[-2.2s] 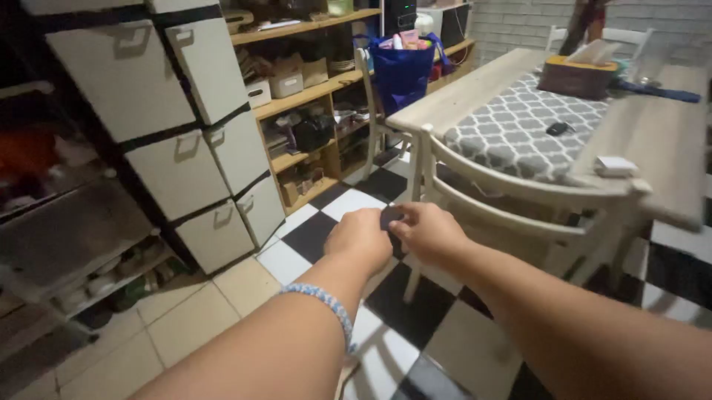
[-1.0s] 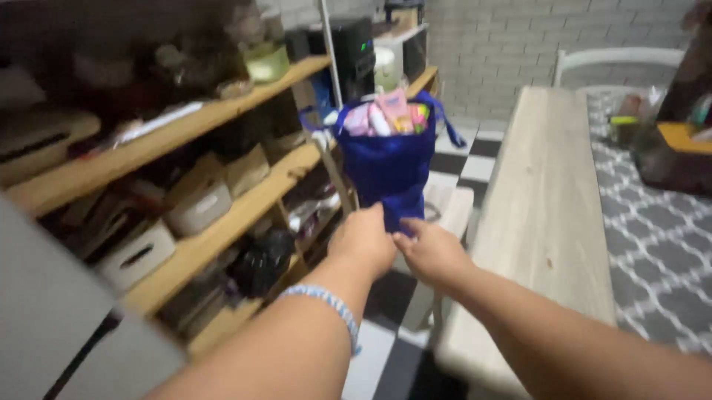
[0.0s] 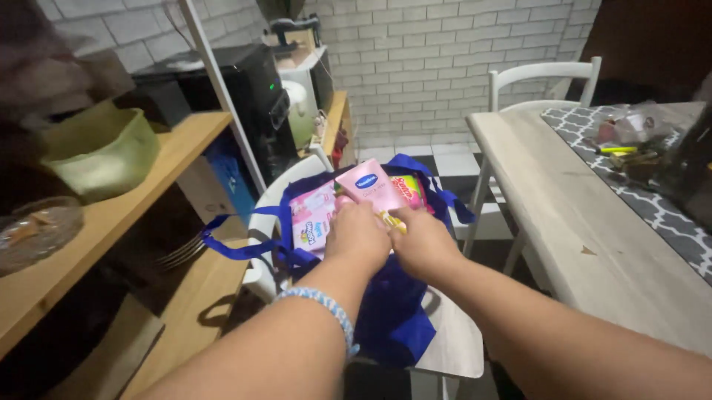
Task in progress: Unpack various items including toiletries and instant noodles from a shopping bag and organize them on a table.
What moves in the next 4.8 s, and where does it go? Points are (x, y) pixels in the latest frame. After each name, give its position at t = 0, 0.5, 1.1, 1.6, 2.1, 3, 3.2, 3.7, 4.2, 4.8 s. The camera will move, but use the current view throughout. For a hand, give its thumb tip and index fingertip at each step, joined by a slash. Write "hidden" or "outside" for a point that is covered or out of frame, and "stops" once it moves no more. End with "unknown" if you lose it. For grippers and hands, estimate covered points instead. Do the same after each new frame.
pink Vaseline lotion tube: (376, 198) (381, 185) (384, 179) (397, 137) (444, 77) (572, 114) (581, 114) (585, 120) (593, 121) (594, 106)
left hand: (380, 226)/(369, 214) (364, 171)/(348, 151) (368, 147)/(360, 146) (388, 96)/(381, 101) (440, 35)/(432, 40) (560, 130)/(552, 118) (567, 132)/(560, 118) (573, 142)/(566, 132) (577, 148)/(575, 132) (492, 131)/(485, 131)
right hand: (394, 231)/(394, 213) (366, 200)/(397, 189) (363, 188)/(400, 170) (378, 139)/(403, 122) (427, 104)/(450, 79) (557, 136)/(594, 120) (563, 141)/(598, 132) (570, 146)/(590, 145) (572, 149)/(595, 145) (492, 137)/(502, 128)

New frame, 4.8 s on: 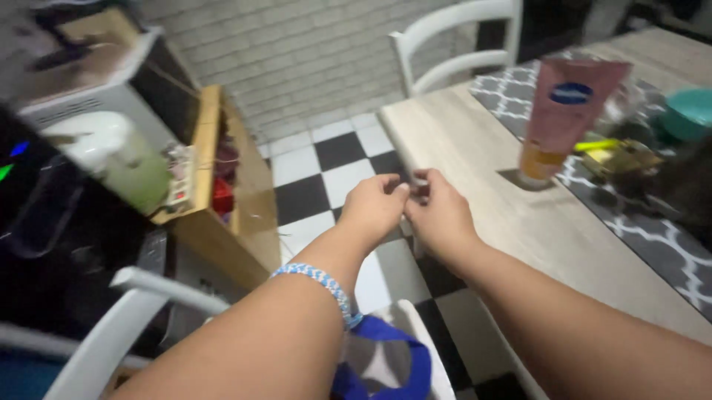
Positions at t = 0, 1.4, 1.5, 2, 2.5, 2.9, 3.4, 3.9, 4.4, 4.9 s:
white deodorant can with pink cap: hidden outside outside outside (228, 320) (342, 191) (475, 135) (502, 143) (512, 136) (512, 137)
left hand: (405, 188)/(394, 178) outside/(179, 392) outside/(180, 391) (137, 319)/(191, 318) (179, 299)/(229, 296) (360, 248)/(343, 197) (490, 171)/(472, 138) (512, 168)/(493, 136) (514, 163)/(497, 130) (476, 176)/(457, 154)
right hand: (406, 199)/(419, 174) outside outside outside (164, 343)/(192, 308) (312, 211)/(332, 173) (470, 185)/(486, 165) (499, 172)/(509, 156) (503, 169)/(532, 156) (479, 184)/(505, 174)

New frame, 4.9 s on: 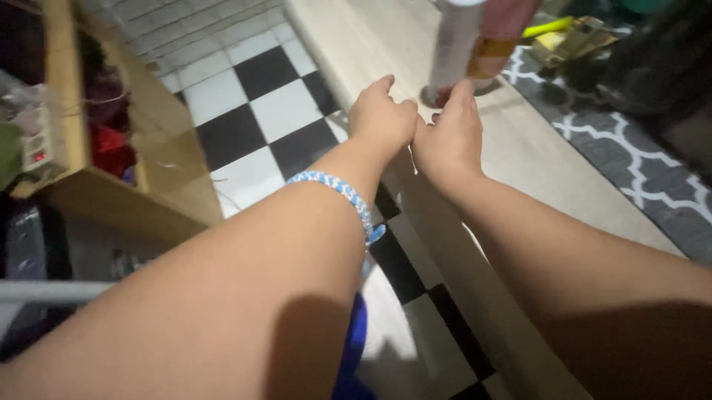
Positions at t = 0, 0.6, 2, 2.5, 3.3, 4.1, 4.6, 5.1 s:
pink baby wipes pack: outside outside outside outside outside outside (102, 228) (337, 107)
left hand: (409, 102)/(385, 74) (243, 176)/(251, 158) outside outside outside outside (95, 179)/(102, 182) (317, 97)/(295, 93)
right hand: (412, 112)/(443, 94) (236, 197)/(254, 158) outside outside outside outside (181, 228)/(220, 180) (379, 124)/(396, 111)

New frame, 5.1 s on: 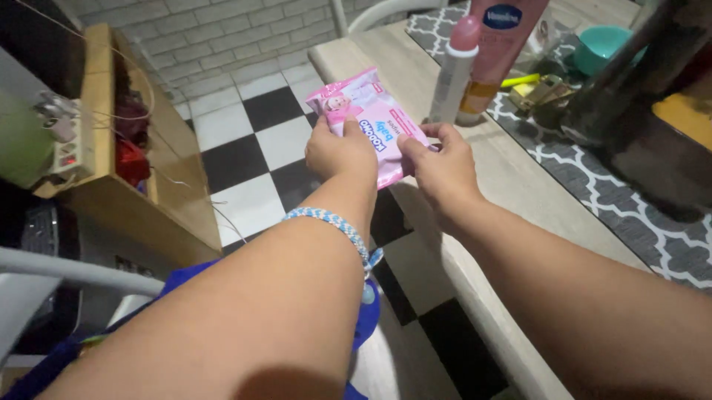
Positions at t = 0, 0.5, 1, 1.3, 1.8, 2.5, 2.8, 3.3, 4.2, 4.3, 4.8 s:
pink baby wipes pack: (370, 124) (400, 128) (403, 123) (401, 111) (400, 104) (391, 99) stops
left hand: (352, 117)/(332, 114) (390, 127)/(367, 122) (402, 137)/(377, 114) (398, 136)/(376, 109) (394, 122)/(382, 103) (383, 135)/(382, 103) (355, 141)/(339, 110) (219, 191)/(194, 157) outside outside outside
right hand: (402, 140)/(414, 132) (420, 137)/(441, 127) (418, 163)/(428, 131) (416, 148)/(425, 120) (412, 144)/(429, 119) (408, 151)/(412, 122) (391, 167)/(399, 132) (254, 193)/(254, 153) outside outside outside

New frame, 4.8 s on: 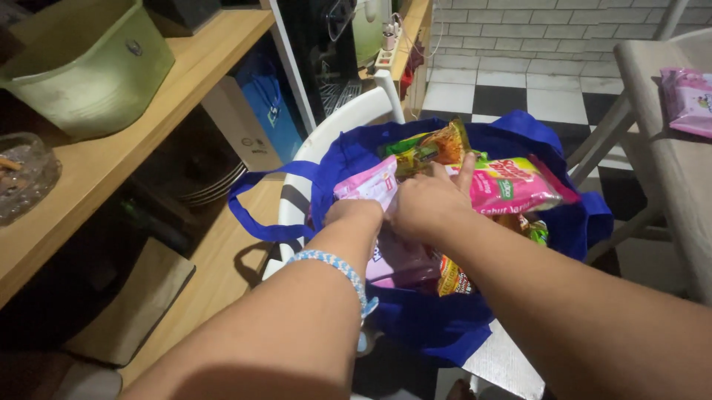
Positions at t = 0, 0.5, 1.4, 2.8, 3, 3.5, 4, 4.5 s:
pink baby wipes pack: (384, 220) (374, 214) (375, 184) (552, 50) (592, 50) (680, 69) outside outside
left hand: (370, 208)/(340, 213) (360, 193)/(346, 207) (353, 155)/(343, 179) (521, 31)/(502, 47) (571, 28)/(549, 63) (656, 72)/(643, 83) (694, 109)/(689, 99) (707, 104)/(682, 90)
right hand: (392, 216)/(412, 206) (374, 189)/(403, 192) (385, 163)/(410, 152) (582, 53)/(589, 71) (617, 69)/(614, 84) (703, 94)/(690, 100) outside outside

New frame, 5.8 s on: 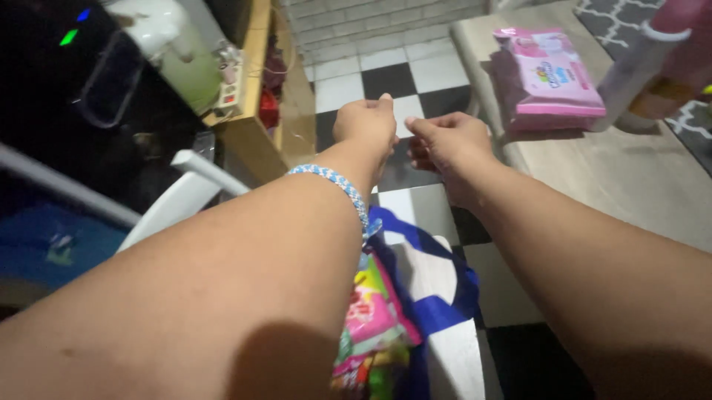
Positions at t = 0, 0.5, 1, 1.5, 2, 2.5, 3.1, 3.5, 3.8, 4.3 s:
pink and green Scotch-Brite sponge pack: (369, 311) (369, 311) (346, 260) (359, 255) (336, 266) (287, 264) (262, 166) (308, 112) (342, 76) (402, 45)
left hand: (389, 99)/(385, 110) (276, 146)/(286, 167) (261, 291)/(246, 295) (294, 323)/(292, 324) (290, 323)/(288, 325) (224, 329)/(232, 311) (207, 272)/(167, 261) (263, 183)/(238, 173) (306, 145)/(287, 127) (363, 74)/(311, 67)
right hand: (409, 119)/(419, 129) (278, 200)/(296, 209) (255, 355)/(280, 340) (328, 372)/(324, 294) (319, 385)/(314, 329) (292, 357)/(328, 297) (248, 334)/(329, 252) (273, 234)/(329, 187) (318, 162)/(335, 152) (417, 84)/(406, 80)

